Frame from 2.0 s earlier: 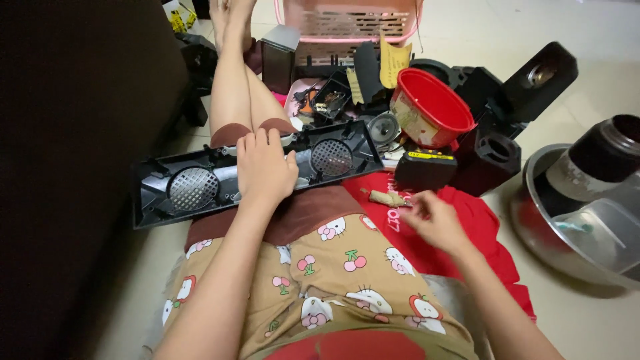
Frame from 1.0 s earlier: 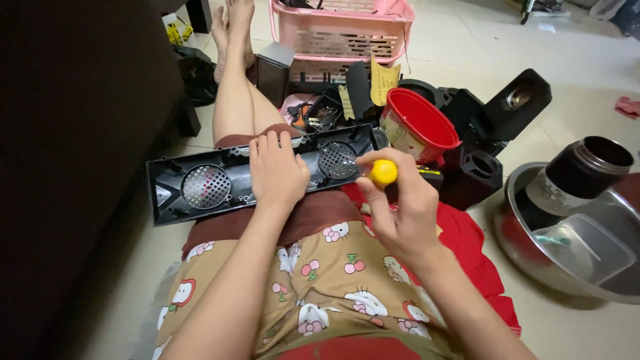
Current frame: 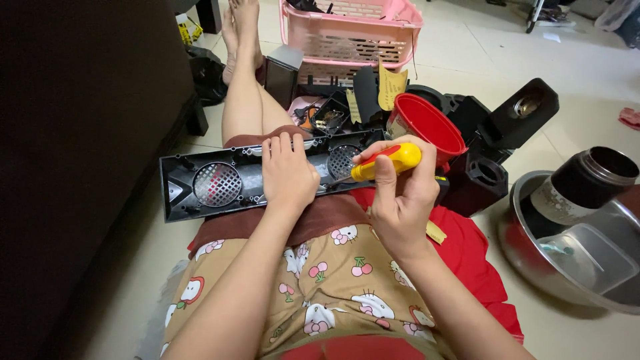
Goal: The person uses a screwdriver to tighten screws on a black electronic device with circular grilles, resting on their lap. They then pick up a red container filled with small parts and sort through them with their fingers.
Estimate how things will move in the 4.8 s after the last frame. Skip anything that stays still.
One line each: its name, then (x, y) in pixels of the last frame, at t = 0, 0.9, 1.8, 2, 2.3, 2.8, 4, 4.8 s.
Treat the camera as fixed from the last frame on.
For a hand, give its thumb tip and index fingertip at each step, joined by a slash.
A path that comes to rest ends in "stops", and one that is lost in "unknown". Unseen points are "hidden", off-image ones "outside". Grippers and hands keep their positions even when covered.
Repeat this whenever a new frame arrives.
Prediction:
yellow and red screwdriver: (378, 166) (378, 170) (400, 176) (394, 172) (393, 194) (369, 172) (358, 165) (359, 178)
left hand: (306, 162)/(299, 143) (320, 161)/(311, 136) (317, 160)/(308, 137) (317, 164)/(308, 138) (314, 165)/(301, 139) stops
right hand: (380, 156)/(387, 140) (384, 176)/(392, 163) (402, 184)/(414, 169) (392, 171)/(407, 172) (411, 206)/(401, 185) (378, 172)/(375, 164) (368, 173)/(358, 161) (383, 181)/(371, 170)

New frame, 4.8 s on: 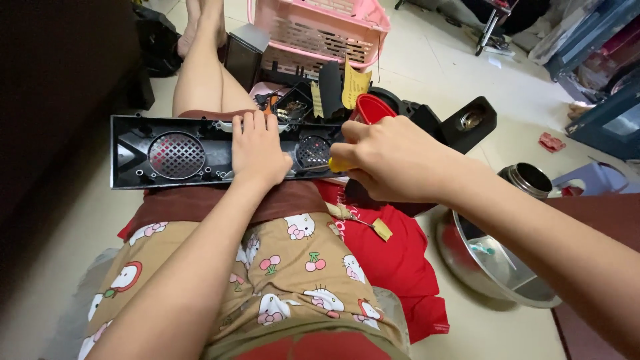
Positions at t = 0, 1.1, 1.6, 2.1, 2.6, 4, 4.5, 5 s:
black speaker housing with round grilles: (238, 152) (236, 150) (240, 149) (243, 149) (241, 132) (241, 149) stops
yellow and red screwdriver: (338, 164) (346, 220) (336, 207) stops
left hand: (280, 152)/(271, 124) (270, 142)/(259, 121) (285, 166)/(264, 121) (281, 162)/(274, 113) (290, 158)/(274, 106) (274, 168)/(250, 116) (274, 172)/(242, 121) (272, 173)/(241, 123)
right hand: (357, 172)/(346, 160) (369, 240)/(371, 225) (375, 197)/(373, 186) (350, 158)/(348, 160) (350, 173)/(349, 169) (346, 158)/(344, 154) (344, 158)/(340, 155) (341, 156)/(338, 154)

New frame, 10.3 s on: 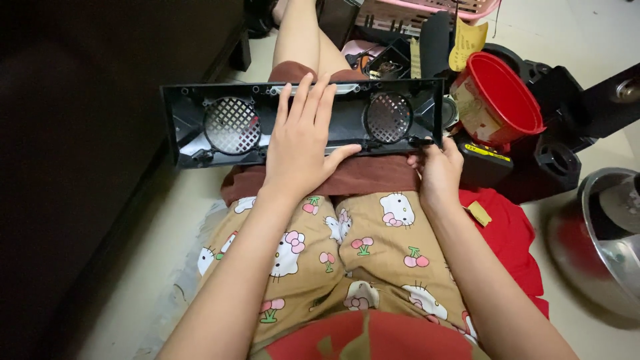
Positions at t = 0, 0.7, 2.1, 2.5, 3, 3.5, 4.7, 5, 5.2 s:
black speaker housing with round grilles: (306, 121) (297, 116) (288, 122) (292, 111) stops
red oval plastic container: (498, 99) (498, 99) (403, 101) (390, 122) (390, 154) (399, 141) (364, 160) stops
small flat black part with wire: hidden hidden (342, 113) (343, 131) (381, 150) (358, 177) (327, 187) (321, 186) (317, 187)
left hand: (360, 145)/(330, 84) (354, 126)/(315, 77) (332, 133)/(314, 84) (334, 184)/(307, 123) (366, 212)/(304, 117) (360, 215)/(310, 120) (360, 216)/(307, 133) stops
right hand: (428, 140)/(425, 135) (492, 130)/(513, 118) (446, 139)/(449, 155) (425, 156)/(429, 170) (458, 157)/(457, 166) (458, 157)/(466, 171) (408, 162)/(402, 154) (366, 168)/(358, 167) (364, 169)/(361, 170)

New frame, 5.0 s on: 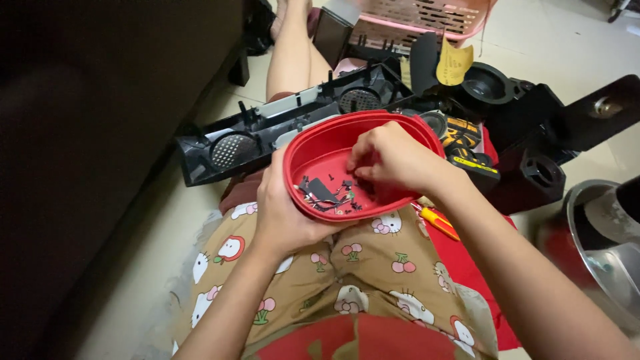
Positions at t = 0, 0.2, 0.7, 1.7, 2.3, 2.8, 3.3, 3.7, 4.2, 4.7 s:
small flat black part with wire: (321, 190) (318, 191) (318, 192) (315, 195) (316, 194) (363, 173) hidden hidden hidden hidden
right hand: (362, 175)/(355, 174) (360, 177)/(357, 178) (367, 173)/(365, 171) (360, 191)/(354, 191) (327, 211)/(343, 209) (372, 180)/(381, 176) (325, 211)/(329, 205) (352, 193)/(351, 190) (357, 198)/(353, 194) (314, 203)/(311, 201)

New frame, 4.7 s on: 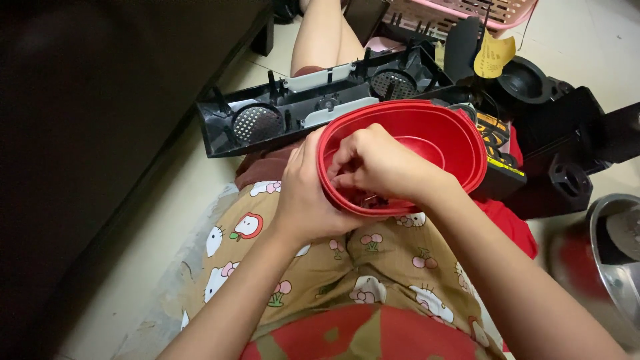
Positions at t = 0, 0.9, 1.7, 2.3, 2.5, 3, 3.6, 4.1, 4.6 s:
right hand: (341, 185)/(338, 183) (358, 173)/(369, 174) (357, 204)/(357, 202) (395, 148)/(397, 148) (402, 148)/(397, 136) (401, 157)/(392, 161) (376, 204)/(376, 198) (361, 213)/(377, 202) (367, 213)/(377, 209)

